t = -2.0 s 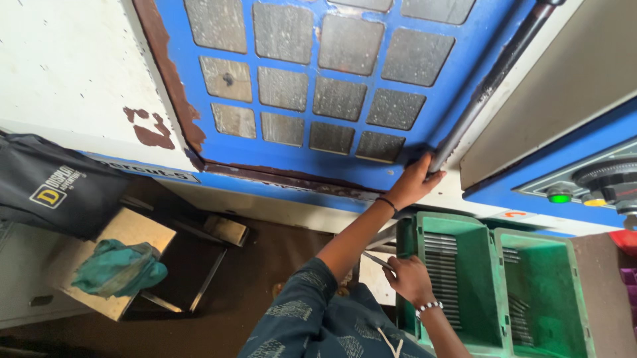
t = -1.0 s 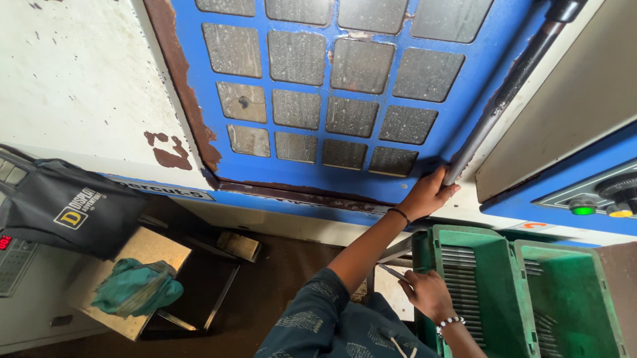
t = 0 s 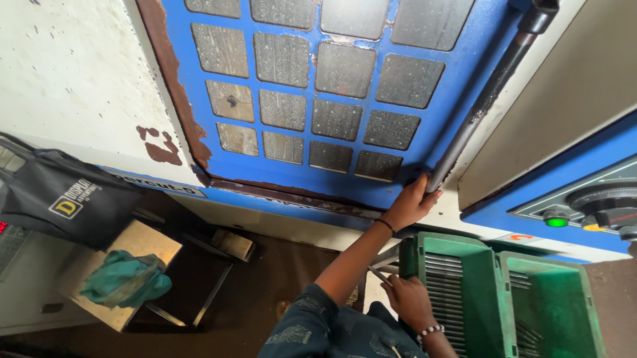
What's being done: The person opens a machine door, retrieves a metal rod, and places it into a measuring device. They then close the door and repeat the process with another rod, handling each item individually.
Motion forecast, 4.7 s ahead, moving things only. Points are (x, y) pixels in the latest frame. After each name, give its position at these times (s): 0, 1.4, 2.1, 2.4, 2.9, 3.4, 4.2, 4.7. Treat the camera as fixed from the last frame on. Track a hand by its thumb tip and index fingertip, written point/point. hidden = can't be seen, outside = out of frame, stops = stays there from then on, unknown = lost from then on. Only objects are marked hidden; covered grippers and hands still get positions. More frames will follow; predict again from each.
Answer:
bright blue sliding machine door: (313, 92) (313, 92) (313, 92) (304, 74) (268, 73) (237, 80) (217, 114) (227, 134)
left hand: (441, 193)/(433, 186) (442, 192)/(433, 182) (442, 200)/(436, 184) (441, 202)/(436, 185) (400, 190)/(395, 179) (345, 155)/(339, 160) (260, 137)/(257, 144) (269, 137)/(266, 139)

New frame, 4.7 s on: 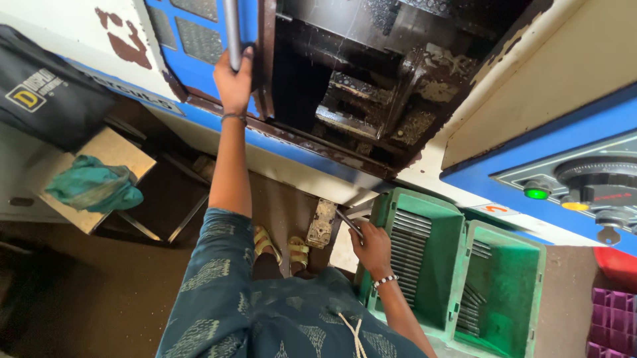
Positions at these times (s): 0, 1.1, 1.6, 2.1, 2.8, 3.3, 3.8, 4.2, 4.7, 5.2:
bright blue sliding machine door: (204, 40) outside outside stops
short steel rod: (350, 225) (357, 232) (371, 209) (369, 204) stops
left hand: (248, 49)/(246, 51) (409, 131)/(400, 118) (410, 137)/(403, 124) (412, 140)/(406, 126) stops
right hand: (351, 230)/(355, 227) (351, 231)/(354, 224) (364, 210)/(368, 204) (364, 207)/(366, 202) stops

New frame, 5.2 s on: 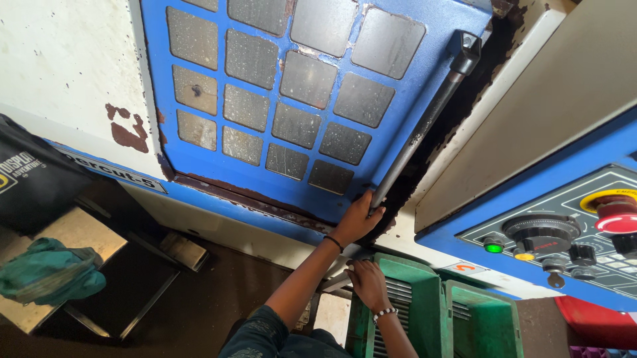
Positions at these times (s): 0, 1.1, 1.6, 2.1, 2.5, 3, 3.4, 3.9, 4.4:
bright blue sliding machine door: (278, 96) (278, 96) (278, 96) (278, 96) (278, 96) (278, 96) (278, 96) (258, 99) (237, 86)
left hand: (384, 209)/(376, 200) (384, 209)/(376, 201) (384, 210)/(376, 200) (383, 210)/(377, 198) (383, 214)/(377, 197) (381, 215)/(380, 201) (383, 216)/(383, 199) (371, 202)/(364, 194) (303, 173)/(299, 168)

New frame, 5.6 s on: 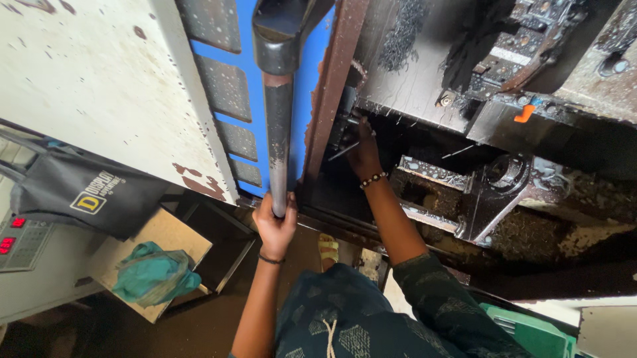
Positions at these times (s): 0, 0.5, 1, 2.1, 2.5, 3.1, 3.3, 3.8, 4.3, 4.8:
bright blue sliding machine door: (264, 104) (260, 101) (256, 105) (265, 102) (262, 81) (260, 76) (271, 100) (256, 143) (270, 156) (277, 146)
short steel rod: (345, 151) (351, 142) (359, 154) (352, 153) (353, 140) (354, 138) (354, 123) stops
short machined steel rod: (352, 120) (358, 122) (367, 130) (355, 122) (361, 124) (366, 128) (353, 144) (436, 254) outside outside
left hand: (291, 194)/(287, 196) (292, 196)/(287, 198) (289, 196)/(286, 197) (288, 200)/(285, 202) (291, 202)/(288, 202) (287, 209)/(288, 207) (287, 201)/(284, 202) (290, 197)/(287, 193) (291, 190)/(286, 185) (320, 184)/(314, 177)
right hand: (364, 118)/(353, 112) (382, 124)/(370, 117) (401, 123)/(376, 129) (338, 144)/(369, 129) (332, 145)/(367, 126) (332, 147)/(365, 131) (330, 148)/(367, 131) (428, 250)/(428, 252) outside outside

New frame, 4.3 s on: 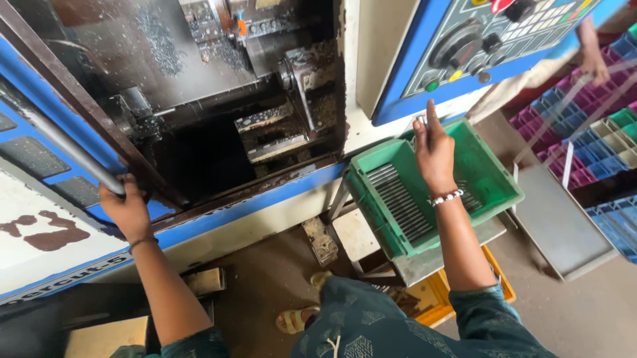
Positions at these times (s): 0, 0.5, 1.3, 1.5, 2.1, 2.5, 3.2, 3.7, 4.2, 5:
bright blue sliding machine door: (70, 149) (73, 140) (193, 103) (208, 109) (178, 285) (178, 285) hidden hidden hidden hidden
short machined steel rod: (422, 123) (425, 126) (375, 202) (352, 223) outside outside outside outside outside outside
left hand: (129, 177)/(123, 177) (156, 161)/(150, 162) (337, 133)/(312, 119) (328, 201)/(320, 191) outside outside outside outside outside outside
right hand: (416, 123)/(432, 101) (416, 123)/(434, 87) (370, 207)/(374, 205) (349, 229)/(353, 226) outside outside outside outside outside outside

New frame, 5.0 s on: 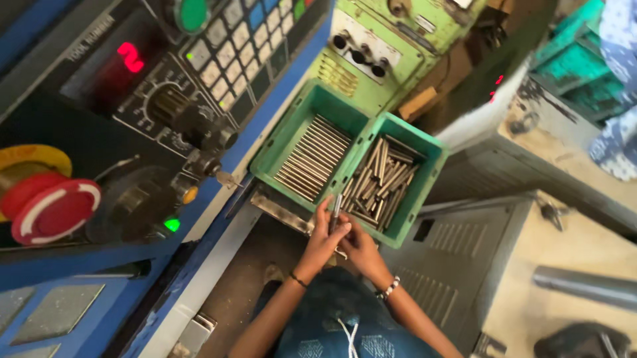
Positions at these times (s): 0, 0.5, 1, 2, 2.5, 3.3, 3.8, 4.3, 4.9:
dark blue sliding machine door: (60, 313) (60, 313) (60, 313) (60, 313) (60, 313) (60, 313) (60, 313) outside outside
short machined steel rod: (335, 212) (429, 305) outside outside hidden hidden hidden hidden hidden
short dark steel rod: hidden hidden hidden hidden (404, 187) (401, 181) (297, 257) (221, 357) (51, 337)
left hand: (347, 226)/(331, 197) (380, 293)/(380, 242) (358, 265)/(366, 239) (351, 272)/(361, 254) (238, 254)/(233, 244) (118, 249)/(101, 254) (140, 236)/(116, 231) (112, 279)/(80, 272) outside
right hand: (339, 238)/(340, 215) (409, 310)/(416, 302) outside outside (400, 191)/(405, 177) (419, 171)/(421, 166) (309, 246)/(297, 245) (209, 323)/(203, 324) outside

